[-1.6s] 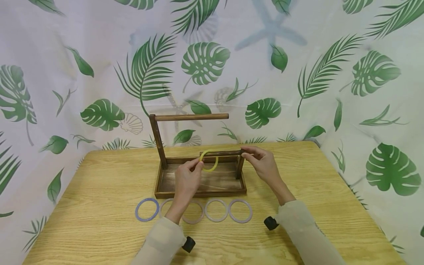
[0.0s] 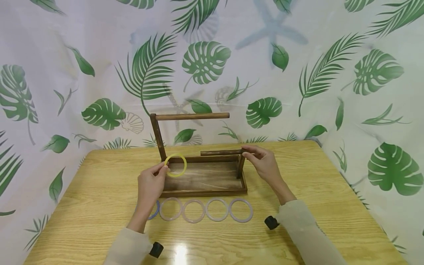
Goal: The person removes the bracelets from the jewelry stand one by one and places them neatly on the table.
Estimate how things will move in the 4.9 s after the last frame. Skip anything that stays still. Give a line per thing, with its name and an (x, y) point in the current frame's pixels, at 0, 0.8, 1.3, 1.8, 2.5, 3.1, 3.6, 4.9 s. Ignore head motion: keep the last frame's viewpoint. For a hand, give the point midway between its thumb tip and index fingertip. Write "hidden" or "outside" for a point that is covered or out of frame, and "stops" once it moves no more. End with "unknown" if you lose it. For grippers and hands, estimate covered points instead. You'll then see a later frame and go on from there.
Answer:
yellow bangle bracelet: (176, 166) (140, 175) (118, 180) (104, 184) (104, 192) (109, 202) (113, 206) (118, 212)
left hand: (177, 162) (143, 173) (122, 177) (107, 181) (108, 189) (114, 197) (118, 200) (124, 203)

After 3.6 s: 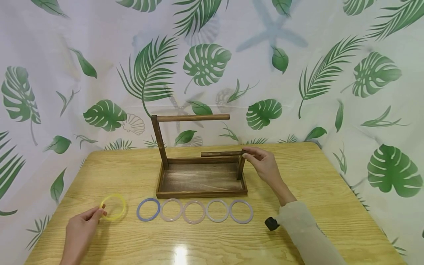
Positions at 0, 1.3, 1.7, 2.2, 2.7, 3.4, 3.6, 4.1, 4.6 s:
yellow bangle bracelet: (113, 207) (119, 212) (120, 213) (120, 213) (124, 213) (125, 210) stops
left hand: (119, 201) (124, 204) (125, 206) (126, 207) (128, 206) (131, 201) (131, 201) (128, 200) (124, 189)

